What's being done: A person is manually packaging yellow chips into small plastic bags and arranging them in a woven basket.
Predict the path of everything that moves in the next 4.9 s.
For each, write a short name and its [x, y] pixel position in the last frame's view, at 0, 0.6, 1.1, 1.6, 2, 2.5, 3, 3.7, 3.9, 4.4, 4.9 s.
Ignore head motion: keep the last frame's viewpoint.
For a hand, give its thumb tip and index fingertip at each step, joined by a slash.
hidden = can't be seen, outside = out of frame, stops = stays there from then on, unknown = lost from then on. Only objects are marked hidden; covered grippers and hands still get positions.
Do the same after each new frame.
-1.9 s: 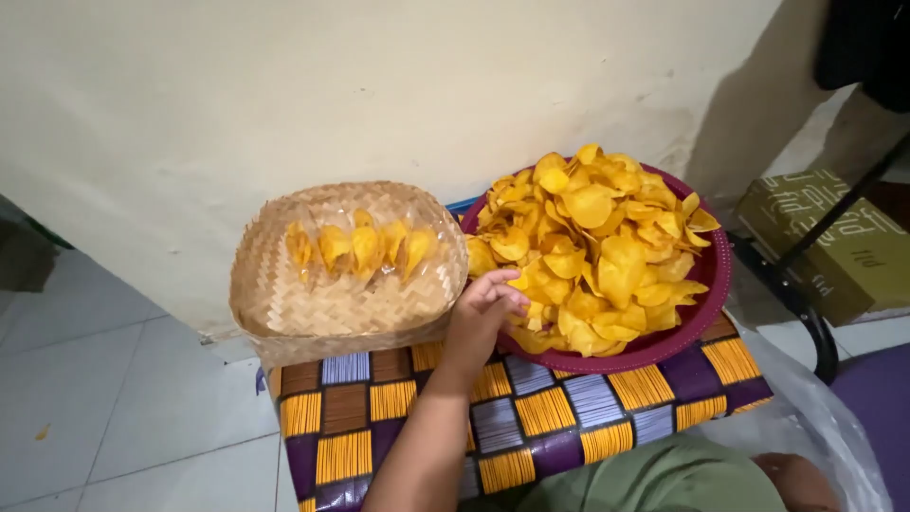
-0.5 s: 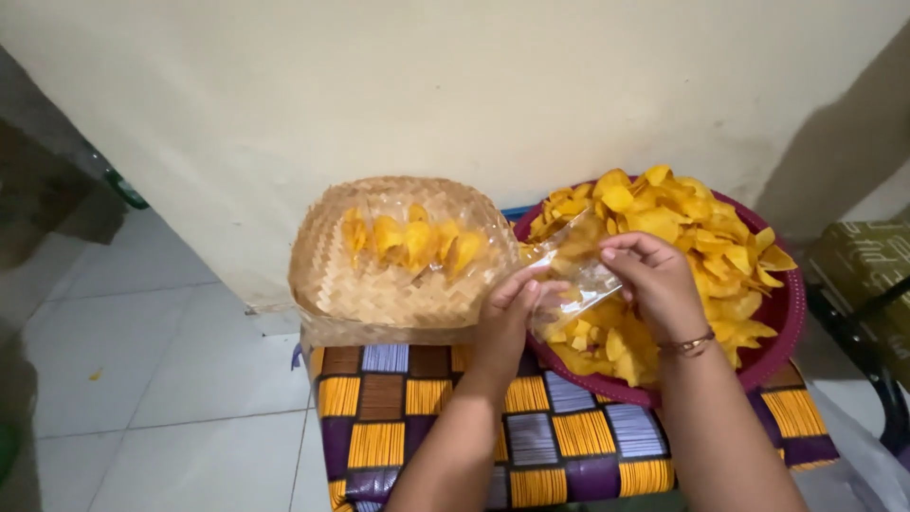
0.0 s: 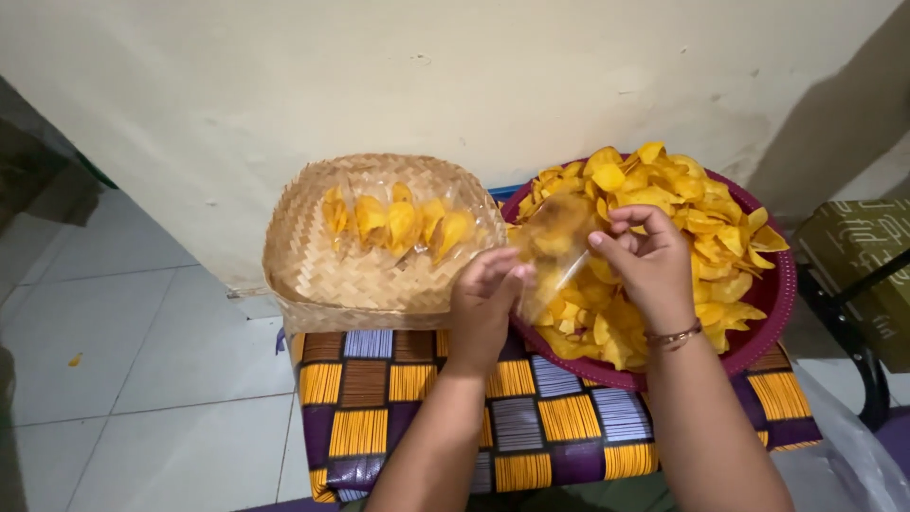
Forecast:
small clear plastic bag: [552, 256] [543, 263] [535, 262] [538, 257] [550, 250] [539, 238] [538, 253] [535, 278] [544, 273] [565, 251] [510, 238]
left hand: [524, 272]/[518, 249] [524, 270]/[518, 248] [539, 275]/[540, 263] [571, 280]/[518, 226] [536, 278]/[480, 226] [551, 291]/[540, 243] [545, 290]/[551, 248] [553, 274]/[558, 272] [539, 269]/[544, 272] [540, 276]/[488, 228] [512, 258]/[535, 248]
right hand: [595, 238]/[612, 214] [576, 268]/[581, 220] [544, 271]/[546, 258] [560, 271]/[561, 258] [571, 264]/[601, 206] [566, 261]/[573, 217] [548, 279]/[544, 248] [556, 275]/[558, 247] [585, 238]/[576, 245] [614, 236]/[622, 246] [530, 300]/[532, 254]

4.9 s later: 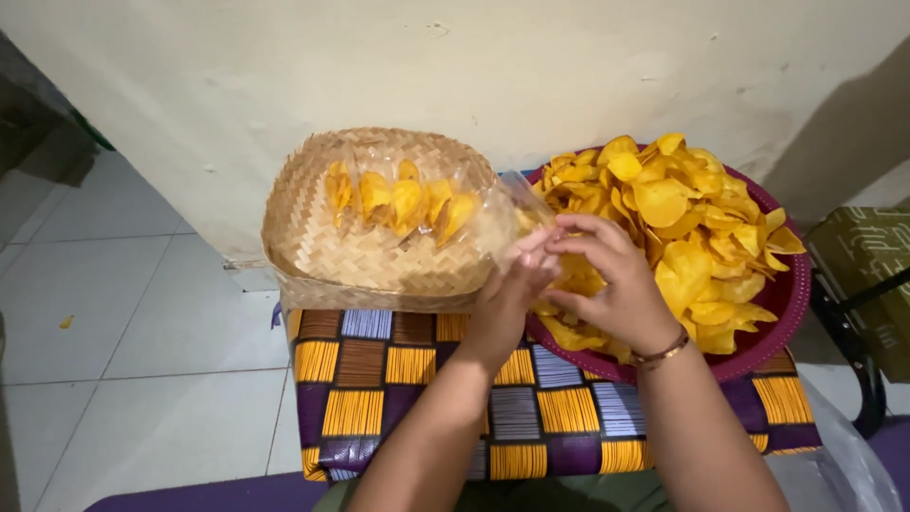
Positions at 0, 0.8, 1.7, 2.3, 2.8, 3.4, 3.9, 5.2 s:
small clear plastic bag: [520, 228] [526, 240] [590, 261] [573, 256] [571, 254] [567, 247] [564, 254] [530, 228]
left hand: [522, 248]/[546, 239] [551, 262]/[563, 247] [553, 270]/[565, 262] [540, 265]/[529, 230] [527, 261]/[534, 237] [550, 272]/[527, 256] [524, 269]/[524, 247] [502, 241]/[477, 222]
right hand: [537, 293]/[542, 246] [564, 256]/[559, 246] [640, 229]/[630, 223] [626, 240]/[618, 238] [627, 235]/[620, 232] [612, 240]/[608, 238] [617, 240]/[611, 237] [565, 288]/[553, 262]

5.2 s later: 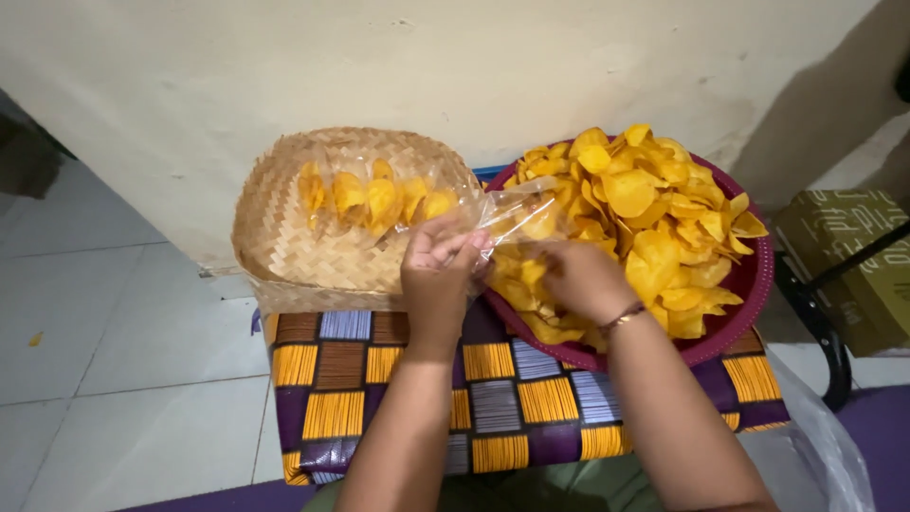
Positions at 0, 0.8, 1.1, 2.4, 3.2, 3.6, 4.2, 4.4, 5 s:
small clear plastic bag: [505, 222] [517, 231] [528, 240] [518, 239] [519, 242] [532, 238] [541, 244] [539, 244] [535, 253]
small yellow chip: hidden [547, 230] [535, 247] [484, 259] [482, 260] [491, 265] [519, 285] [522, 293] [512, 296]
large round yellow chip: [628, 192] [628, 192] [628, 192] [633, 192] [659, 186] [603, 202] [548, 219] [539, 223] [531, 240]
left hand: [477, 236]/[452, 218] [509, 253]/[475, 216] [519, 261]/[494, 221] [501, 247]/[479, 231] [503, 252]/[487, 235] [508, 255]/[493, 237] [527, 267]/[508, 239] [534, 269]/[515, 242] [528, 260]/[517, 241]
right hand: [544, 280]/[532, 255] [564, 234]/[573, 212] [554, 251]/[556, 234] [621, 230]/[630, 211] [665, 198]/[688, 179] [631, 210]/[639, 204] [573, 238]/[588, 226] [560, 246]/[576, 232] [564, 265]/[566, 254]

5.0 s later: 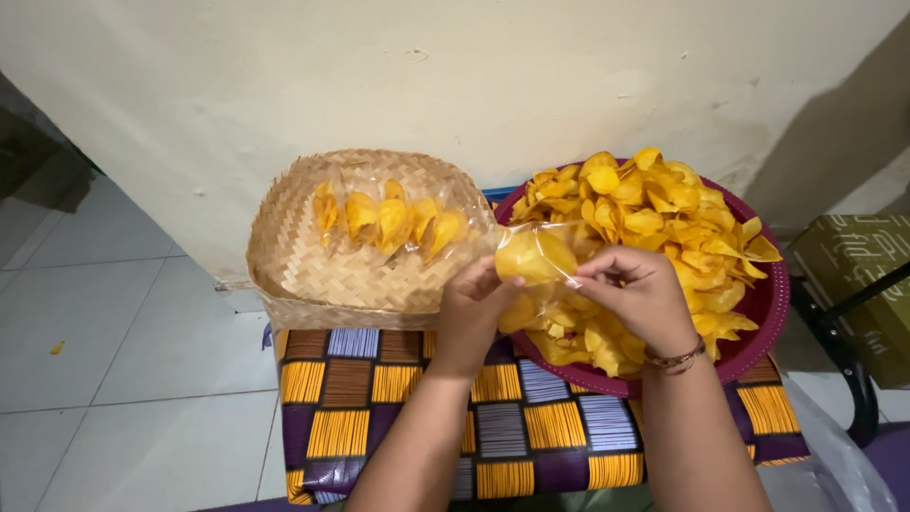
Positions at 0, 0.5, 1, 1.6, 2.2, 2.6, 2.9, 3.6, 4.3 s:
small clear plastic bag: [540, 270] [535, 280] [498, 252] [500, 251] [492, 247] [518, 252] [534, 264] [540, 277] [534, 271]
small yellow chip: [516, 313] [518, 323] [490, 302] [491, 298] [489, 301] [492, 306] [503, 313] [507, 326] [512, 322]
large round yellow chip: [536, 257] [529, 272] [471, 243] [474, 240] [476, 241] [495, 248] [518, 259] [521, 262] [508, 269]
broad yellow chip: hidden hidden hidden hidden [560, 318] [638, 216] [600, 260] [577, 282] [552, 287]
left hand: [533, 278]/[522, 258] [539, 288]/[525, 272] [483, 273]/[475, 260] [491, 271]/[469, 236] [483, 267]/[469, 242] [500, 266]/[498, 250] [516, 276]/[520, 252] [533, 279]/[527, 264] [538, 288]/[525, 260]
right hand: [570, 283]/[572, 272] [565, 295]/[555, 278] [597, 254]/[593, 250] [558, 314]/[545, 308] [572, 301]/[569, 301] [689, 220]/[684, 213] [645, 237]/[635, 220] [596, 262]/[594, 251] [577, 280]/[571, 269]

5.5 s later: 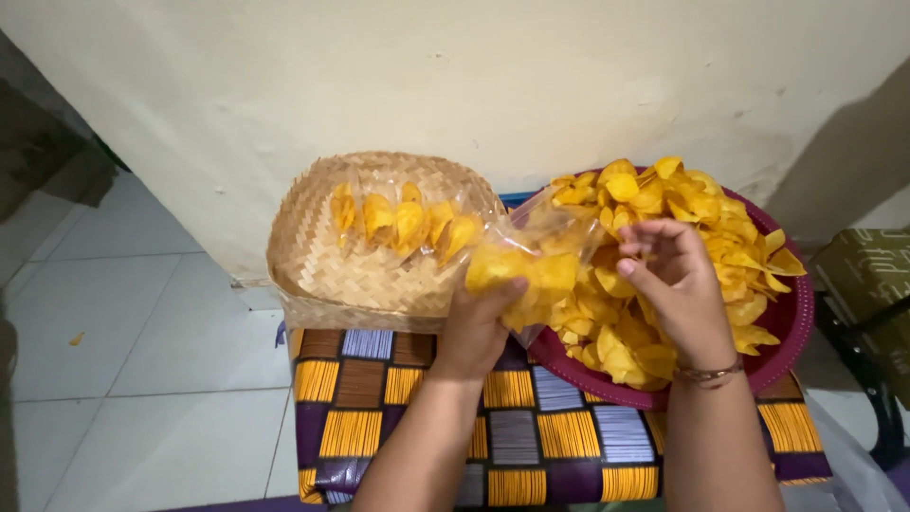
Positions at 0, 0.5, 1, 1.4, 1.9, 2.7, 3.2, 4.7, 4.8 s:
small clear plastic bag: [529, 267] [529, 265] [527, 265] [527, 266] [535, 267] [560, 279] [575, 302] [540, 268] [541, 266]
large round yellow chip: [496, 269] [496, 265] [494, 265] [496, 266] [503, 269] [523, 279] [548, 297] [507, 269] [507, 268]
broad yellow chip: [552, 277] [552, 271] [551, 270] [553, 272] [561, 278] [576, 303] [586, 326] [553, 283] [554, 282]
yellow chip piece: hidden hidden hidden hidden hidden [644, 242] [589, 288] hidden hidden
left hand: [536, 275]/[517, 243] [527, 284]/[498, 242] [526, 279]/[495, 238] [530, 277]/[500, 232] [540, 283]/[512, 237] [547, 295]/[542, 259] [584, 330]/[574, 281] [539, 280]/[509, 241] [536, 284]/[504, 247]
right hand: [619, 266]/[641, 225] [587, 322]/[582, 326] [576, 349]/[576, 339] [574, 326]/[563, 320] [556, 339]/[564, 327] [653, 252]/[673, 249] [607, 288]/[626, 272] [569, 341]/[576, 318] [566, 336]/[574, 319]

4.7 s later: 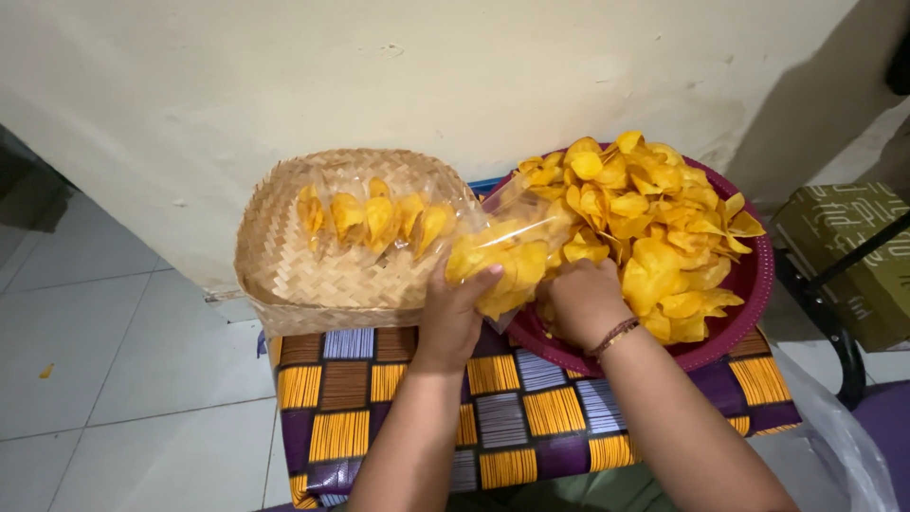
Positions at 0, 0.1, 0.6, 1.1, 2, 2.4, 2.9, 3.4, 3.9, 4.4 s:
small clear plastic bag: [509, 253] [510, 252] [508, 252] [506, 255] [533, 273] [534, 271] [504, 252] [507, 255] [510, 261] [515, 256]
large round yellow chip: [476, 257] [477, 256] [475, 258] [474, 260] [498, 270] [499, 269] [468, 257] [472, 259] [475, 263] [478, 264]
broad yellow chip: [523, 267] [524, 266] [525, 269] [524, 270] [550, 293] [550, 291] [527, 265] [528, 268] [531, 272] [535, 276]
left hand: [508, 265]/[477, 230] [505, 269]/[473, 235] [510, 270]/[468, 234] [511, 272]/[476, 230] [525, 287]/[523, 245] [523, 287]/[525, 255] [508, 276]/[475, 231] [511, 283]/[482, 237] [511, 283]/[486, 240] [517, 288]/[486, 237]
right hand: [547, 321]/[553, 299] [544, 317]/[551, 300] [552, 317]/[553, 311] [584, 242]/[583, 222] [584, 245]/[581, 235] [592, 242]/[585, 229] [556, 319]/[547, 308] [536, 305]/[540, 300] [542, 330]/[534, 333] [546, 331]/[546, 327]

